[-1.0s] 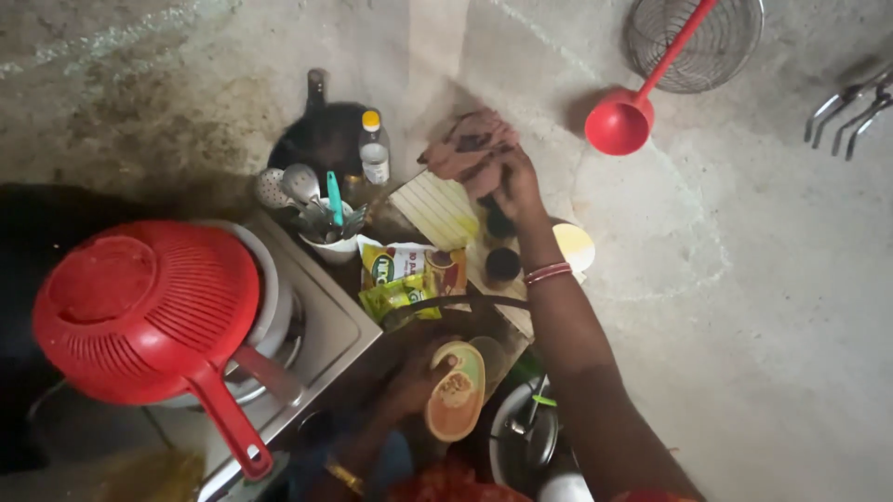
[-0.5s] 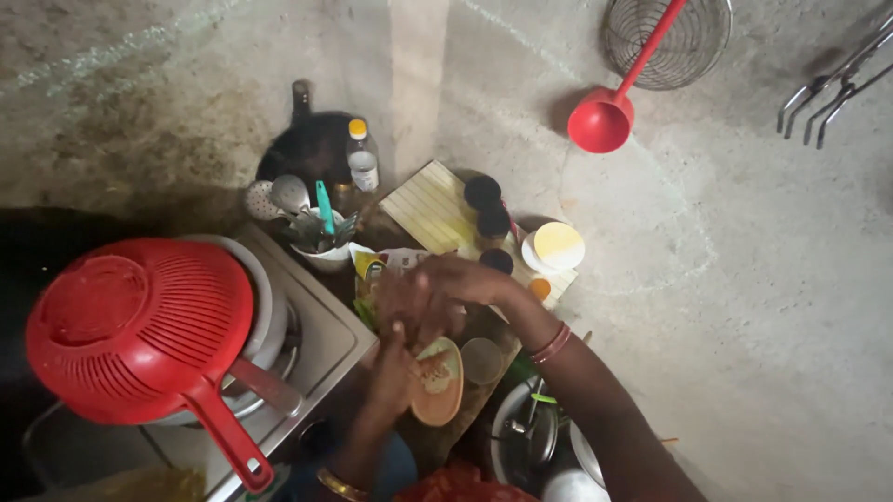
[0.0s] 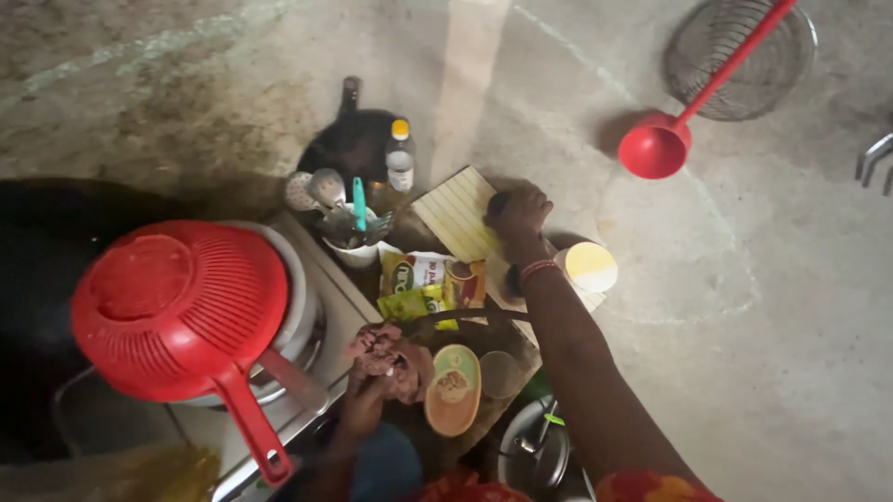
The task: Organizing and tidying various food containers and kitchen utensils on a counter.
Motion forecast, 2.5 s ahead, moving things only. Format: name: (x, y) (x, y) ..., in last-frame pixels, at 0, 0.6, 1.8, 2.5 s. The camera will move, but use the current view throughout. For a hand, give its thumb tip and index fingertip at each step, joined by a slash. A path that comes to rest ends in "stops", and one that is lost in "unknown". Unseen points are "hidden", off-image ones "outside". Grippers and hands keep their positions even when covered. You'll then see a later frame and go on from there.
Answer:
pinkish-brown cloth: (388, 361) (387, 375) (343, 428) (389, 430)
black-lidded spice jar: (500, 209) (418, 281) stops
black-lidded spice jar: (523, 243) (523, 243) (457, 327) (348, 333)
red and white spice box: (549, 252) (549, 252) (424, 313) (390, 306)
left hand: (385, 377)/(380, 356) (381, 392)/(380, 381) (337, 446)/(344, 428) (380, 448)/(382, 424)
right hand: (482, 221)/(510, 189) (449, 247)/(467, 214) (461, 366)/(426, 322) (484, 295)/(475, 258)

